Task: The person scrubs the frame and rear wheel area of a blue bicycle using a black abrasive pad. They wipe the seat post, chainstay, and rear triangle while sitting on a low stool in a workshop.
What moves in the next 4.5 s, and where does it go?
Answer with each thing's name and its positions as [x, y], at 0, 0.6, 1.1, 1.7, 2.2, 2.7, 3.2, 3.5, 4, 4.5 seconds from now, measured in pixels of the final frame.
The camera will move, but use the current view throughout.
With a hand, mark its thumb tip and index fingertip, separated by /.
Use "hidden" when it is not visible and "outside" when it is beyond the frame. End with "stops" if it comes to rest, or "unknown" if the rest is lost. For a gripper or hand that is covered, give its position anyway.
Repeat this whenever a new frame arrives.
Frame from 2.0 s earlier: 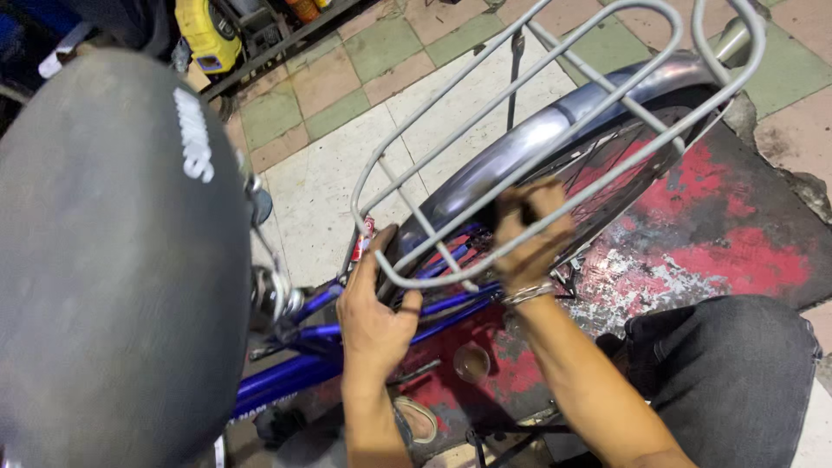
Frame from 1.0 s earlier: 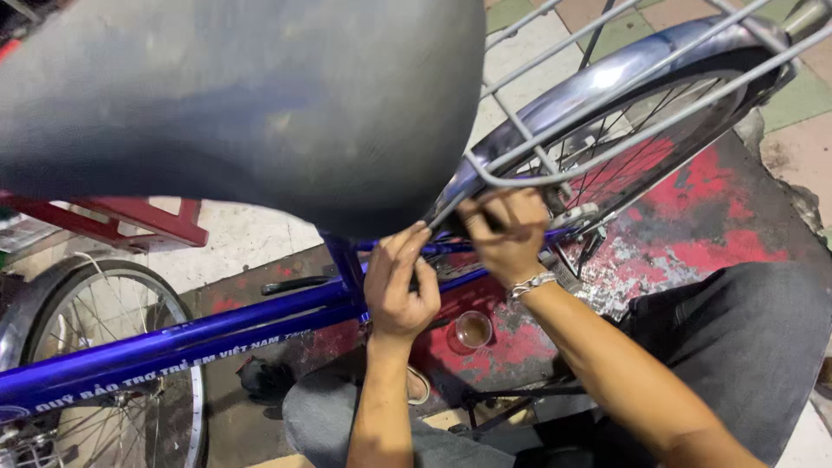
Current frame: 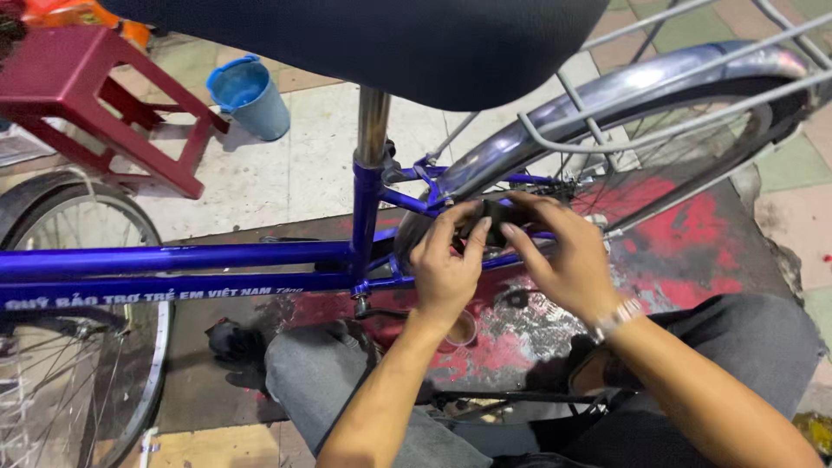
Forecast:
black abrasive pad: [498, 216] [493, 174] [497, 179] [492, 174] [501, 159] [497, 175] [522, 146] [548, 134] [489, 162] [497, 153]
left hand: [485, 222]/[471, 210] [531, 208]/[483, 182] [529, 212]/[503, 174] [540, 218]/[491, 182] [544, 203]/[499, 167] [545, 212]/[495, 171] [566, 198]/[522, 154] [588, 194]/[547, 149] [546, 200]/[492, 154] [555, 193]/[502, 149]
right hand: [511, 230]/[512, 204] [499, 118]/[496, 100] [548, 255]/[549, 238] [521, 244]/[520, 212] [517, 260]/[520, 213] [513, 264]/[517, 218] [515, 260]/[516, 225] [500, 256]/[503, 226] [506, 262]/[516, 217] [509, 260]/[513, 219]

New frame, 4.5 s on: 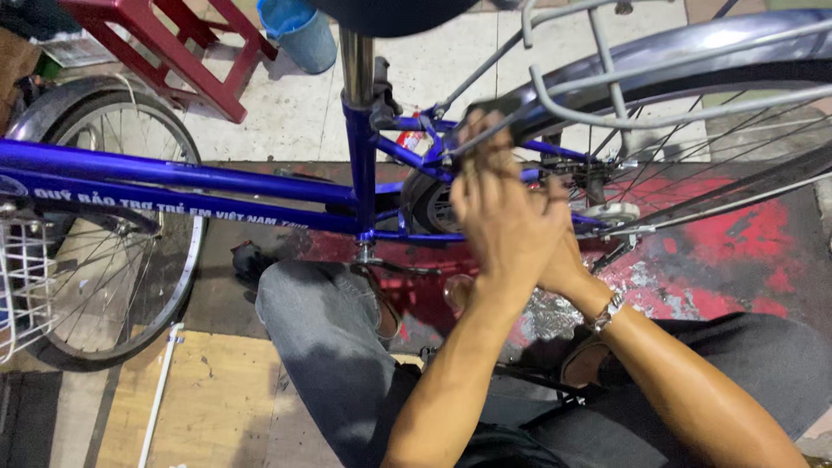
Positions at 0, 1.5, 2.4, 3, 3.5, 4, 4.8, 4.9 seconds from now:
black abrasive pad: [493, 126] [491, 138] [491, 119] [491, 120] [497, 134] [477, 126] [497, 126] [531, 123]
left hand: [555, 181]/[497, 122] [542, 203]/[489, 138] [536, 186]/[481, 120] [548, 188]/[487, 119] [551, 202]/[489, 139] [543, 192]/[468, 136] [552, 195]/[499, 136] [546, 199]/[519, 135]
right hand: [501, 248]/[514, 205] [499, 249]/[508, 204] [492, 257]/[510, 195] [497, 253]/[503, 204] [504, 253]/[508, 208] [497, 256]/[503, 214] [529, 207]/[532, 173] [549, 174]/[551, 148]

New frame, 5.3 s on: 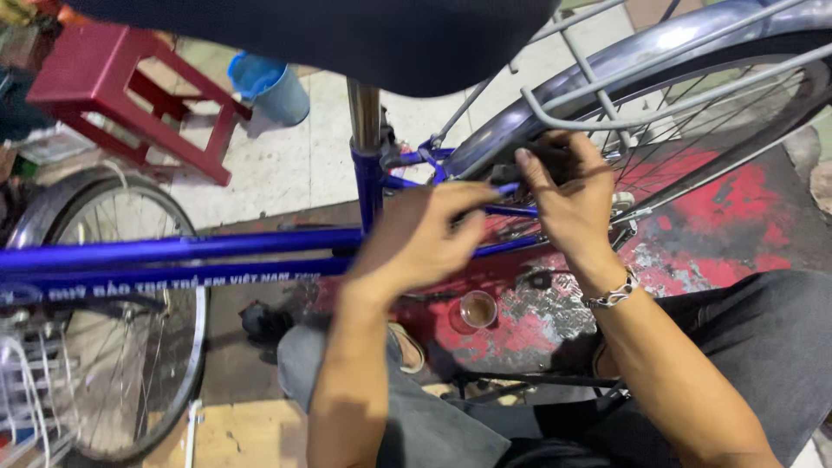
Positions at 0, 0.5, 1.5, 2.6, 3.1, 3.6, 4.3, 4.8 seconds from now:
black abrasive pad: [549, 157] [511, 177] [514, 188] [499, 187] [512, 184] [518, 182] [518, 173] [508, 177]
left hand: [478, 216]/[492, 187] [348, 142]/[368, 137] [347, 148]/[376, 144] [426, 193]/[358, 133] stops
right hand: [521, 157]/[536, 148] [483, 176]/[497, 165] [492, 168]/[504, 175] [479, 175]/[495, 178] [490, 167]/[505, 170] stops

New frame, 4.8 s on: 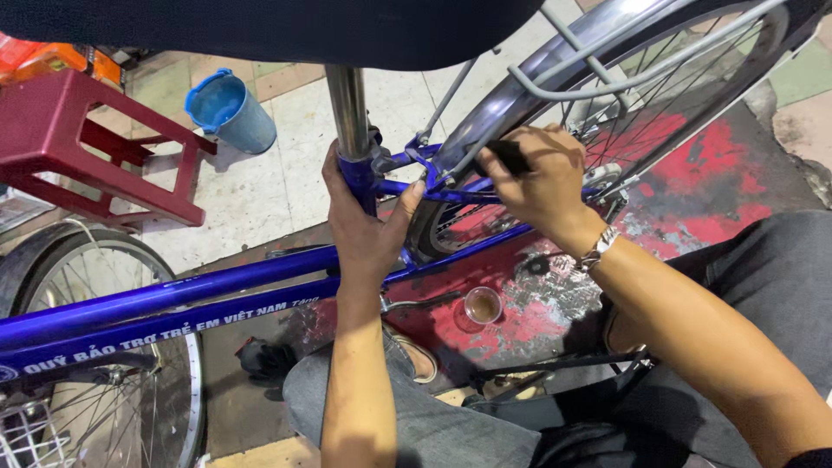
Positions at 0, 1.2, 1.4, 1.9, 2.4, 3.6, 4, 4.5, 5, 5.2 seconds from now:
black abrasive pad: [506, 159] [520, 151] [501, 164] [511, 166] [521, 155] [516, 153] [517, 154] [514, 152] [493, 174] [519, 158]

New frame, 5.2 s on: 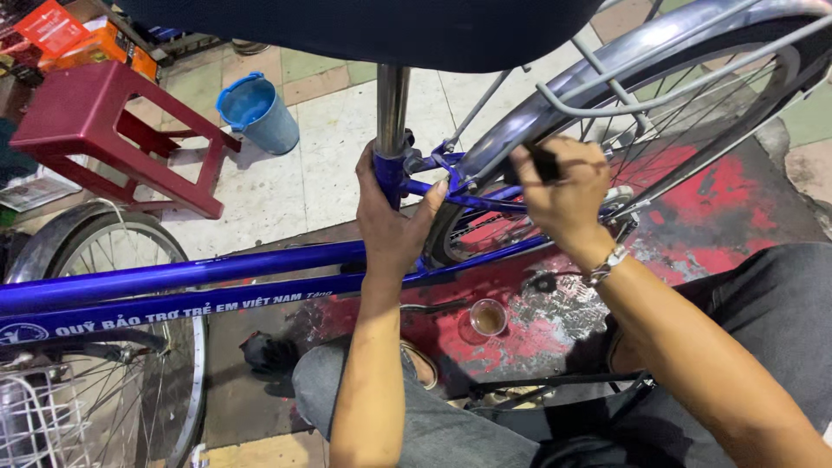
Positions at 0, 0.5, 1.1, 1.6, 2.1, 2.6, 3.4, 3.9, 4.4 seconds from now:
black abrasive pad: [538, 162] [537, 161] [541, 163] [523, 172] [530, 174] [543, 156] [488, 188] [502, 180] [499, 188]
left hand: [446, 182]/[381, 137] [444, 184]/[381, 139] [445, 185]/[381, 140] [442, 181]/[379, 138] [441, 183]/[378, 140] [437, 186]/[374, 142] [445, 158]/[383, 122] [442, 160]/[379, 122] [436, 175]/[373, 134]
right hand: [510, 153]/[528, 161] [508, 155]/[528, 163] [511, 153]/[533, 165] [501, 162]/[517, 164] [501, 161]/[519, 168] [511, 147]/[530, 162] [474, 185]/[490, 197] [481, 184]/[496, 199] [484, 188]/[502, 182]

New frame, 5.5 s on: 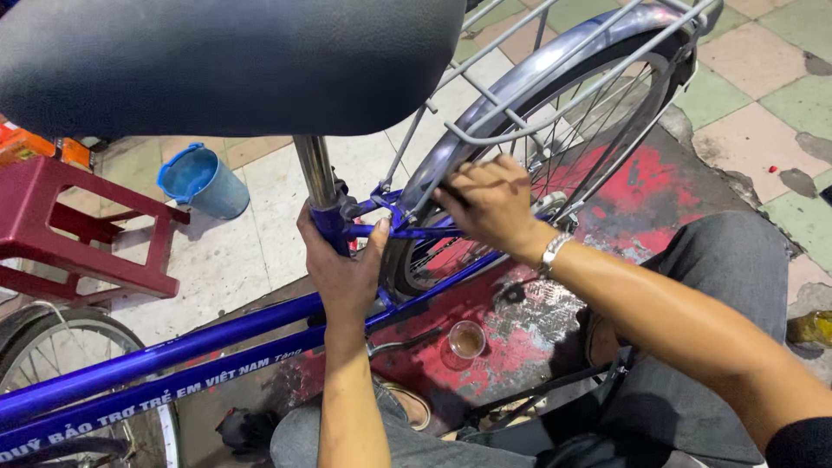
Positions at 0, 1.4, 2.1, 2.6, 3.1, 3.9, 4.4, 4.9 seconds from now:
black abrasive pad: [454, 195] [482, 246] [473, 257] [473, 336] [468, 381] [509, 360] outside outside
left hand: [387, 223]/[325, 194] [409, 215]/[401, 165] [405, 251]/[397, 232] [473, 350]/[470, 340] [461, 390]/[457, 383] [512, 372]/[496, 364] outside outside
right hand: [439, 188]/[452, 183] [468, 255]/[477, 252] [478, 269]/[473, 254] [480, 348]/[474, 337] [501, 361]/[498, 340] [758, 319]/[758, 316] outside outside

